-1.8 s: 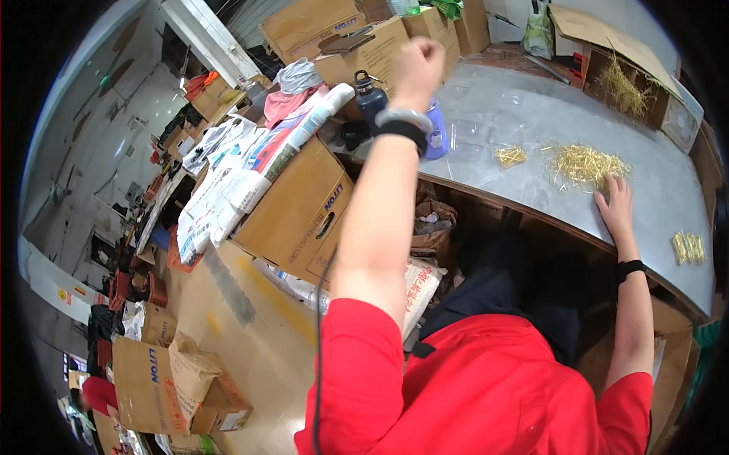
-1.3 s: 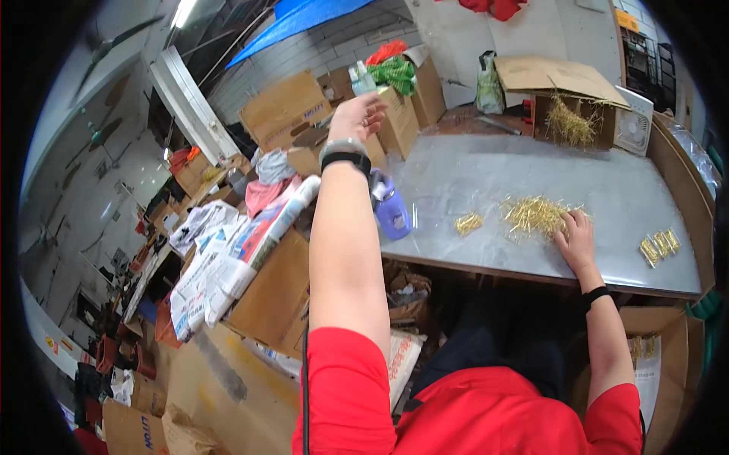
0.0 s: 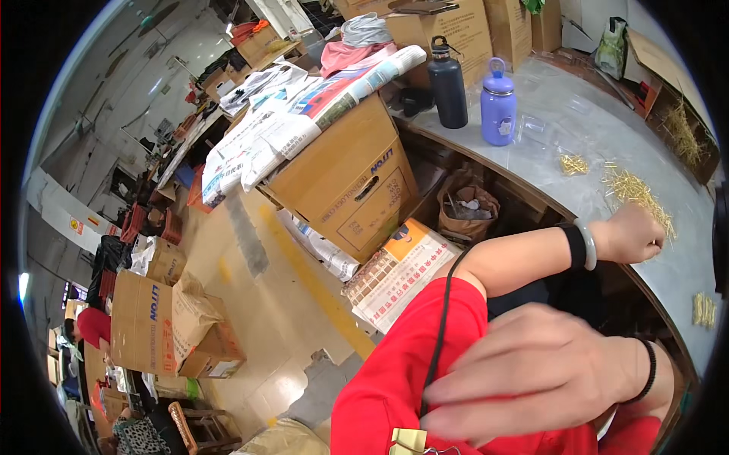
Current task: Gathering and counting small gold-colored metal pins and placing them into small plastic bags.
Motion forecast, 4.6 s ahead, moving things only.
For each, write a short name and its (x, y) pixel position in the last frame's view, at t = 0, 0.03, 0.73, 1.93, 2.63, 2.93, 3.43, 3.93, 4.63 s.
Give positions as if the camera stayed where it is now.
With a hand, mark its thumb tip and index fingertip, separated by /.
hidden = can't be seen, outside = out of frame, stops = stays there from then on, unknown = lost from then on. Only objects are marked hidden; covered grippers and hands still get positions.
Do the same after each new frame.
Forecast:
pale yellow binder clip: (407, 442) (407, 442) (373, 424) hidden hidden (387, 348) (398, 367) hidden hidden
left hand: (651, 251)/(650, 250) (655, 256)/(654, 256) (641, 266)/(642, 262) (634, 282)/(635, 277) (622, 291)/(623, 288) (634, 280)/(635, 277) (619, 256)/(617, 255) (643, 236)/(641, 238) (640, 282)/(641, 281)
right hand: (480, 418)/(448, 408) (458, 436)/(424, 423) (411, 441)/(384, 429) (370, 425)/(339, 405) (386, 428)/(350, 416) (409, 357)/(385, 322) (390, 390)/(360, 370) (345, 304)/(333, 287) (415, 329)/(393, 326)

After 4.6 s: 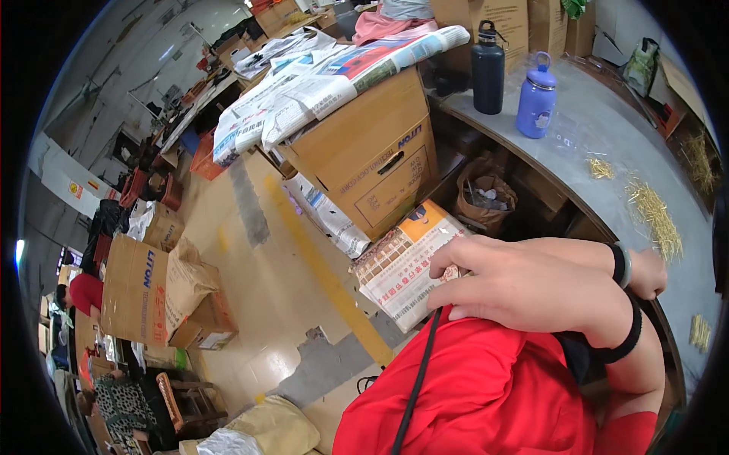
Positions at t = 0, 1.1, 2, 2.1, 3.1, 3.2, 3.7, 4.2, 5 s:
pale yellow binder clip: hidden (451, 350) hidden hidden (544, 400) (546, 399) (575, 372) (512, 424) (495, 398)
left hand: (650, 294)/(651, 295) (674, 206)/(674, 213) (437, 399)/(455, 382) (438, 397)/(457, 381) (447, 393)/(444, 359) (452, 376)/(448, 343) (457, 366)/(471, 343) (446, 356)/(468, 340) (436, 344)/(455, 314)
right hand: (465, 309)/(441, 305) (439, 388)/(425, 375) (432, 378)/(408, 351) (437, 381)/(412, 351) (532, 431)/(519, 413) (538, 434)/(525, 412) (576, 401)/(597, 356) (562, 449)/(537, 453) (462, 434)/(475, 426)

